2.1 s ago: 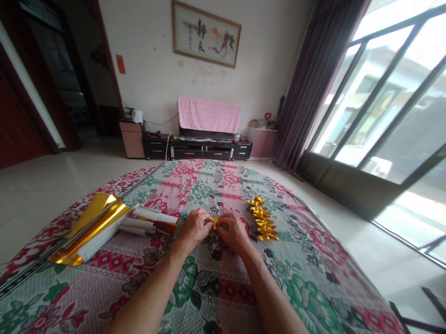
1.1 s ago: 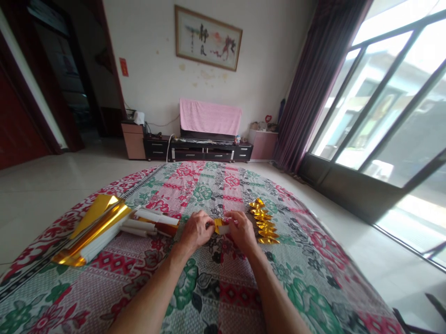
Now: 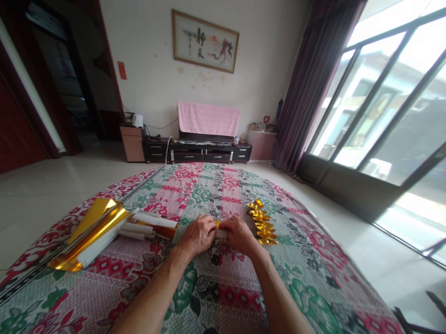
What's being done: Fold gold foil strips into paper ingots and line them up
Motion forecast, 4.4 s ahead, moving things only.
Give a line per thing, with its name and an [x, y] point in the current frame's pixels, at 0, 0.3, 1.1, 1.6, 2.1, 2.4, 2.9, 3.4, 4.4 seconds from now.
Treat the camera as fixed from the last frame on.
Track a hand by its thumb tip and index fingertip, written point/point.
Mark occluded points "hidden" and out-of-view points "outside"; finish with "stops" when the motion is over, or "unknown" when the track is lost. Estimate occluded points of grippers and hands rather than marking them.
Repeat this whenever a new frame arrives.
left hand: [216, 230]/[219, 232] [214, 228]/[217, 230] [212, 232]/[219, 225] [214, 236]/[220, 223] [217, 233]/[218, 234] [218, 229]/[217, 233] [217, 226]/[215, 231] stops
right hand: [231, 233]/[220, 232] [230, 234]/[218, 233] [226, 237]/[217, 232] [221, 235]/[216, 231] [229, 234]/[220, 234] [228, 232]/[221, 233] stops

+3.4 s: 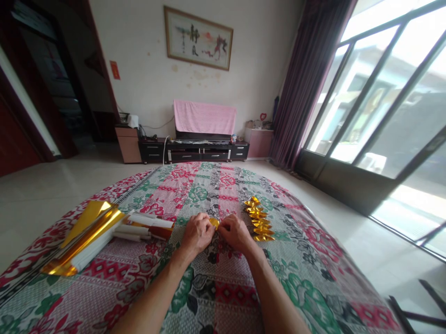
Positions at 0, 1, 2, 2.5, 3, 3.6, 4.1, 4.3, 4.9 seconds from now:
left hand: [211, 225]/[211, 231] [210, 225]/[210, 229] [209, 226]/[210, 228] [210, 227]/[211, 226] [209, 228]/[213, 225] [203, 222]/[208, 219] [207, 224]/[210, 228] stops

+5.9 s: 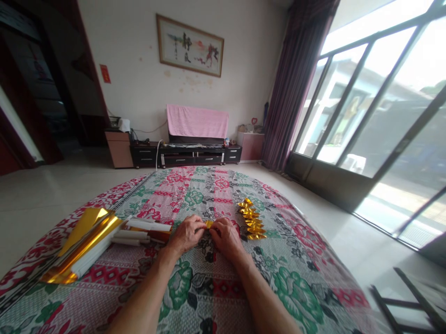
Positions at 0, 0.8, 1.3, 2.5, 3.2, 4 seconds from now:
right hand: [212, 230]/[210, 230] [217, 226]/[213, 227] [217, 226]/[214, 231] [218, 222]/[216, 225] stops

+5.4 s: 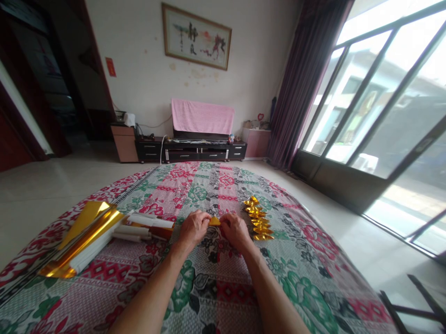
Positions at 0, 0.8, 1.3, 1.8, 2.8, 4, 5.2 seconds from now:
left hand: [207, 219]/[211, 220] [204, 221]/[211, 223] [199, 224]/[209, 225] [200, 224]/[207, 224] [202, 219]/[202, 225] [204, 221]/[203, 225] [204, 221]/[205, 222]

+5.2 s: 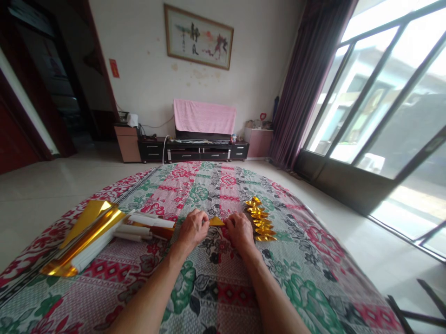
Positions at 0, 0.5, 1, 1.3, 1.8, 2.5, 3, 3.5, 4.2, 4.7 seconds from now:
left hand: [205, 221]/[206, 222] [205, 220]/[206, 223] [205, 221]/[210, 221] [205, 221]/[211, 222] [205, 221]/[210, 222] [211, 221]/[209, 222] [201, 222]/[209, 222] [210, 221]/[214, 223] [209, 215]/[211, 217] [212, 216]/[215, 218]
right hand: [229, 218]/[228, 223] [224, 222]/[223, 223] [223, 220]/[221, 221] [223, 221]/[217, 223] [217, 221]/[218, 223] [220, 221]/[219, 222] [221, 220]/[218, 222] [220, 221]/[218, 221] [222, 217]/[219, 212] [224, 217]/[219, 210]

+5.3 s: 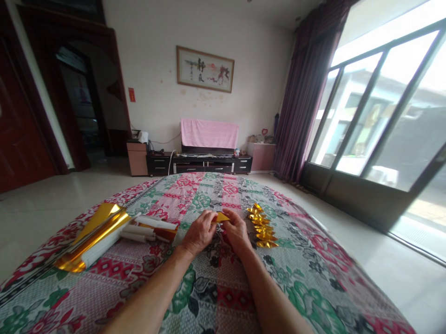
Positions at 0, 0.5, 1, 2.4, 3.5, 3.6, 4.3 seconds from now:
right hand: [224, 220]/[222, 210] [221, 223]/[220, 212] [220, 222]/[222, 212] [217, 221]/[214, 220] stops

